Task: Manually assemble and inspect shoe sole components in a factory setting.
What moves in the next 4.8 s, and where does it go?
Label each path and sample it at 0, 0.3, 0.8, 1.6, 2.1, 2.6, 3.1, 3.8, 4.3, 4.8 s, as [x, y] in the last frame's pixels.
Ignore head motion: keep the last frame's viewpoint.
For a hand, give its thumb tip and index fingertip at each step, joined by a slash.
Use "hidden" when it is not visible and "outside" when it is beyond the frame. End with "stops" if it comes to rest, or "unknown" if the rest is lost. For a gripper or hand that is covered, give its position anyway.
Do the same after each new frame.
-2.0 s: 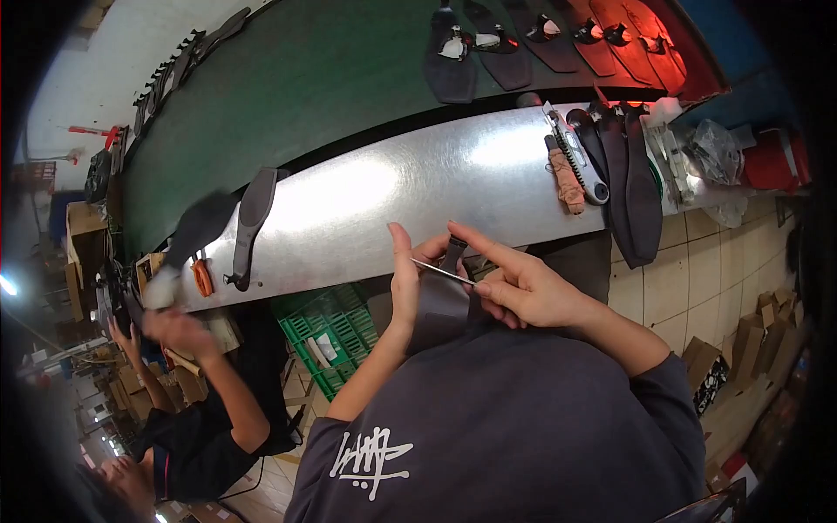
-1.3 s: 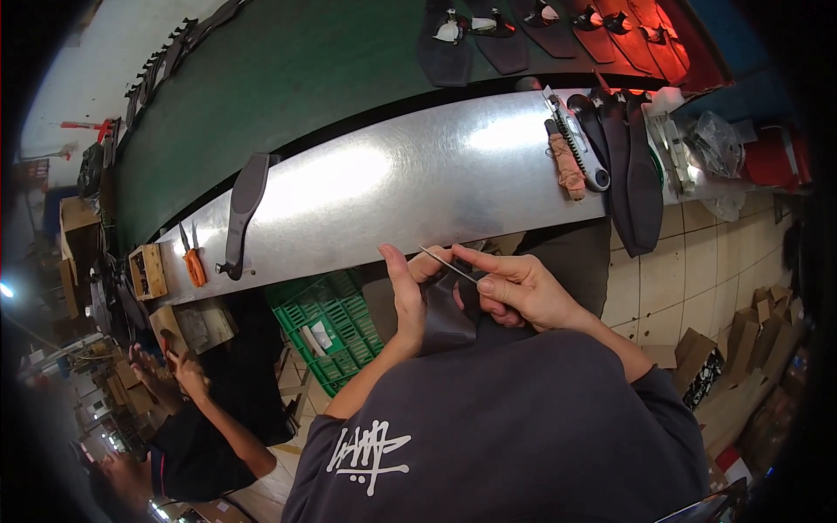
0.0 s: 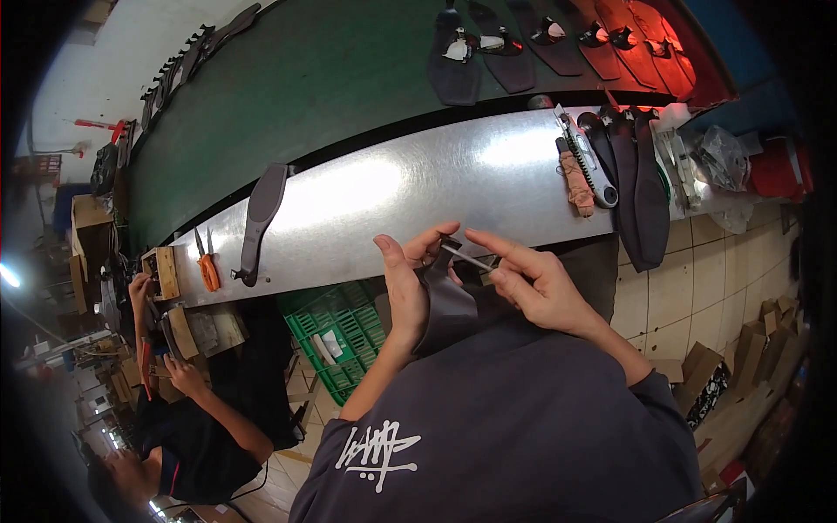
awl with wooden handle: [492, 269] [476, 277] [480, 281] [459, 268] [457, 282] [421, 316] [388, 299] [393, 233] [469, 184] [466, 186]
black sole with heel attached: [446, 303] [445, 307] [446, 316] [430, 289] [429, 297] [407, 300] [388, 302] [376, 257] [194, 280] [184, 281]
left hand: [375, 235]/[453, 229] [387, 236]/[468, 247] [391, 242]/[468, 256] [409, 231]/[411, 218] [421, 234]/[426, 218] [406, 243]/[409, 212] [387, 235]/[388, 207] [354, 277]/[378, 247] [195, 283]/[182, 280] [192, 289]/[185, 289]
right hand: [498, 279]/[474, 232] [482, 284]/[458, 237] [483, 286]/[456, 251] [454, 287]/[461, 280] [441, 316]/[465, 305] [420, 338]/[434, 316] [397, 320]/[412, 303] [382, 256]/[397, 248] [458, 174]/[441, 156] [459, 180]/[444, 159]

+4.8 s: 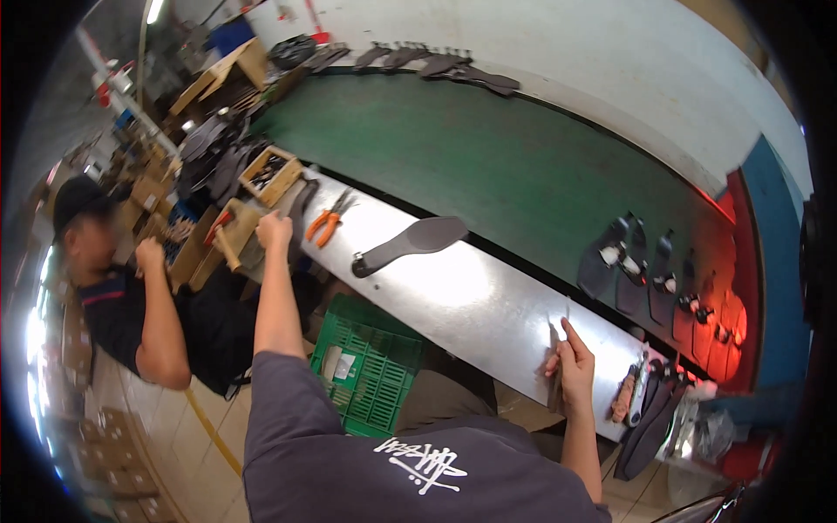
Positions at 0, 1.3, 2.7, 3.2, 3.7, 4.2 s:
awl with wooden handle: [562, 350] [614, 376] stops
black shoe sole: [603, 260] [594, 253] [575, 398] [574, 399] [579, 404] [574, 412]
glossy black heel: [611, 255] [598, 245] [552, 368] [550, 369] [549, 370] [544, 381]
left hand: [285, 218]/[278, 212] [592, 252]/[595, 237] [542, 379]/[554, 358] [541, 380]/[554, 359] [539, 383]/[556, 360] [530, 389]/[551, 370]
right hand: [563, 344]/[562, 323] [616, 383]/[631, 360] [562, 417]/[580, 384] [563, 415]/[578, 382] [567, 412]/[585, 379] [562, 414]/[579, 380]

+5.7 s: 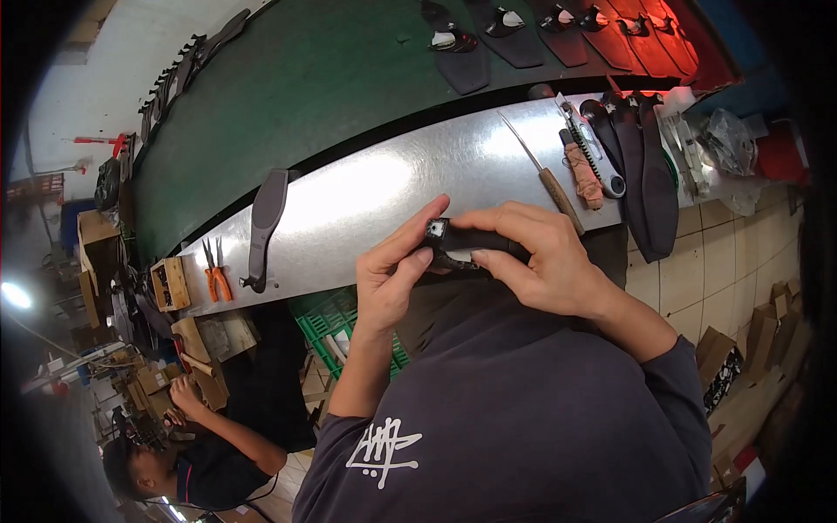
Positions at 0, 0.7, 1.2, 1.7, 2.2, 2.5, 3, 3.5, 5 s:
awl with wooden handle: [540, 170] [540, 170] [540, 170] [540, 170] [540, 170] [540, 170] [540, 170] [530, 165] [483, 237]
black shoe sole: [504, 245] [512, 245] [511, 251] [500, 260] [498, 259] [502, 263] [507, 259] [415, 168] [480, 188]
glossy black heel: [442, 239] [448, 235] [449, 235] [433, 249] [440, 263] [445, 269] [442, 271] [386, 247] [405, 263]
left hand: [423, 252]/[433, 213] [442, 251]/[450, 209] [445, 246]/[451, 208] [422, 237]/[441, 200] [431, 235]/[454, 221] [452, 248]/[461, 241] [453, 246]/[459, 246] [373, 230]/[384, 216] [348, 222]/[411, 231]
right hand: [487, 251]/[469, 221] [493, 263]/[476, 252] [487, 276]/[483, 259] [482, 283]/[475, 268] [481, 255]/[494, 248] [482, 259]/[494, 248] [481, 253]/[479, 243] [538, 195]/[533, 162] [487, 249]/[458, 232]

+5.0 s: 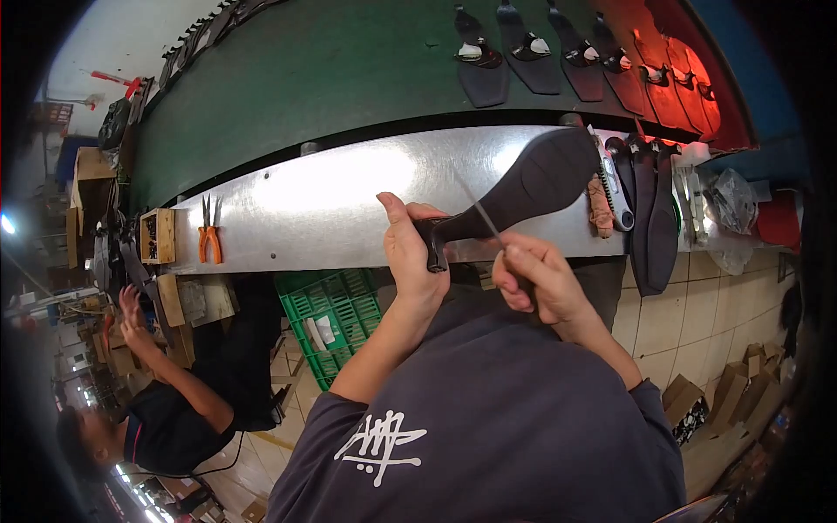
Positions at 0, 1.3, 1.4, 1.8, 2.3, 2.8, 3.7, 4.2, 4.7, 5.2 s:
awl with wooden handle: [502, 243] [470, 276] [463, 286] [506, 222] [482, 237] [546, 171] [562, 171] stops
black shoe sole: [521, 194] [428, 130] [427, 129] [486, 169] [486, 167] [286, 186] stops
glossy black heel: [434, 251] [436, 247] [434, 247] [453, 227] [461, 240] [280, 246] stops
black shoe sole: [480, 63] [480, 63] [480, 63] [480, 63] [480, 63] [480, 63] [484, 35] [622, 201] [557, 235] [555, 235]
glossy black heel: [477, 54] [477, 54] [477, 54] [477, 54] [477, 54] [477, 54] [462, 53] [497, 205] [477, 217] [482, 216]
left hand: [376, 202]/[435, 223] [416, 188]/[425, 216] [414, 187]/[426, 211] [429, 199]/[452, 203] [439, 218]/[454, 219] [245, 218]/[234, 213] [468, 67]/[460, 53] [479, 218]/[486, 188] [468, 236]/[468, 198] [474, 238]/[474, 200]
right hand: [506, 254]/[478, 234] [474, 294]/[480, 290] [471, 303]/[478, 300] [482, 254]/[488, 228] [468, 245]/[462, 215] [550, 185]/[548, 159] [558, 187]/[565, 139] [592, 222]/[589, 189] [535, 270]/[539, 219] [535, 268]/[538, 224]

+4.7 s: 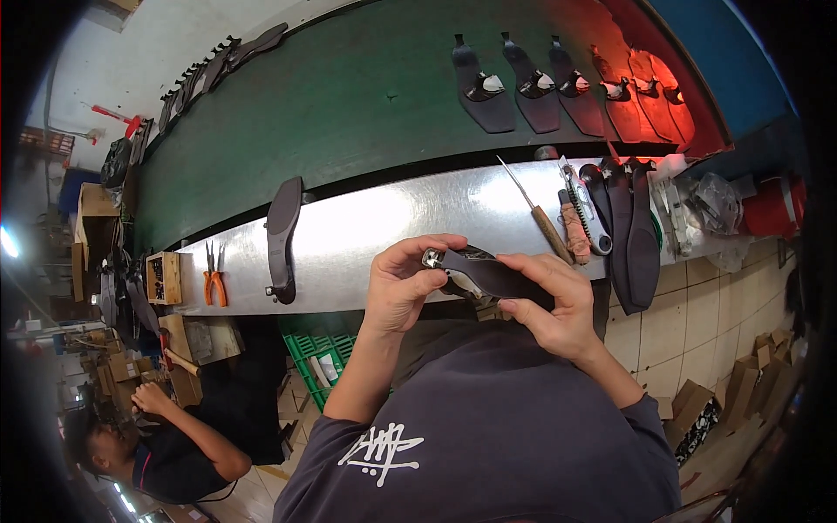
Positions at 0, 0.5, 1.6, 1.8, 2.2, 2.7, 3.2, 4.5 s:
black shoe sole: [504, 280] [503, 280] [534, 286] [540, 282] [529, 285] [532, 280] [518, 290] [529, 301]
glossy black heel: [447, 263] [451, 261] [462, 284] [467, 282] [464, 270] [463, 270] [465, 273] [464, 304]
left hand: [443, 278]/[442, 244] [449, 280]/[447, 246] [438, 296]/[456, 269] [441, 296]/[462, 269] [448, 281]/[464, 248] [453, 285]/[464, 248] [456, 283]/[467, 253] [470, 288]/[477, 282]
right hand: [507, 304]/[505, 259] [508, 302]/[505, 263] [499, 305]/[491, 269] [497, 303]/[489, 268] [496, 293]/[489, 274] [493, 300]/[483, 288] [487, 314]/[487, 296] [496, 299]/[507, 294]

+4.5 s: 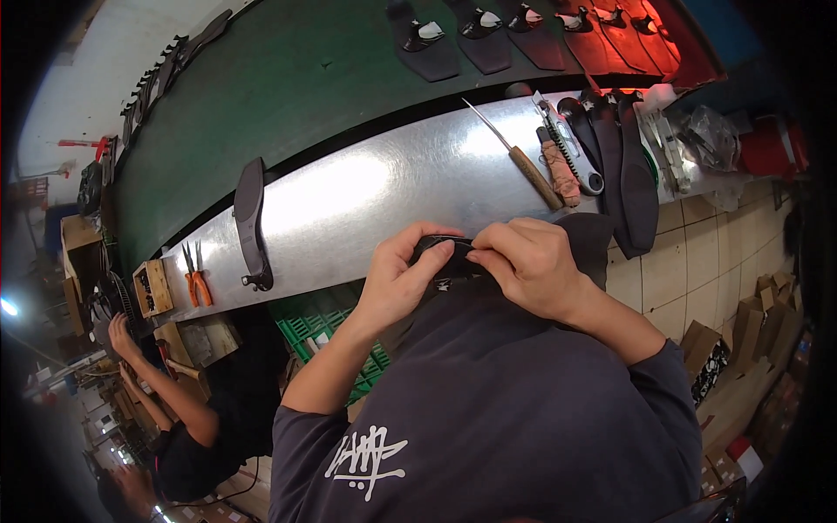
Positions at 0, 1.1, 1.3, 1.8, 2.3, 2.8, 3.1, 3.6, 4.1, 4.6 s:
awl with wooden handle: [511, 149] [511, 149] [511, 149] [494, 181] [442, 259] [466, 301] [466, 346] [467, 380] [402, 380] [396, 265]
black shoe sole: [513, 255] [395, 167] [407, 157] [399, 148] [443, 150] [448, 191] [474, 211] [476, 222] [455, 176] [347, 132]
glossy black heel: [442, 265] [367, 241] [380, 237] [375, 237] [406, 241] [406, 279] [423, 306] [409, 325] [390, 279] [393, 236]
left hand: [448, 246]/[456, 238] [361, 215]/[376, 206] [372, 206]/[389, 200] [366, 202]/[383, 198] [401, 200]/[420, 202] [378, 224]/[401, 221] [361, 257]/[415, 241] [343, 265]/[409, 264] [338, 223]/[395, 231] [358, 189]/[388, 203]
right hand: [478, 254]/[490, 248] [496, 195]/[487, 169] [496, 210]/[485, 188] [508, 178]/[498, 159] [463, 254]/[447, 201] [465, 261]/[443, 230] [456, 299]/[445, 248] [478, 295]/[464, 292] [445, 311]/[446, 307] [436, 264]/[443, 263]

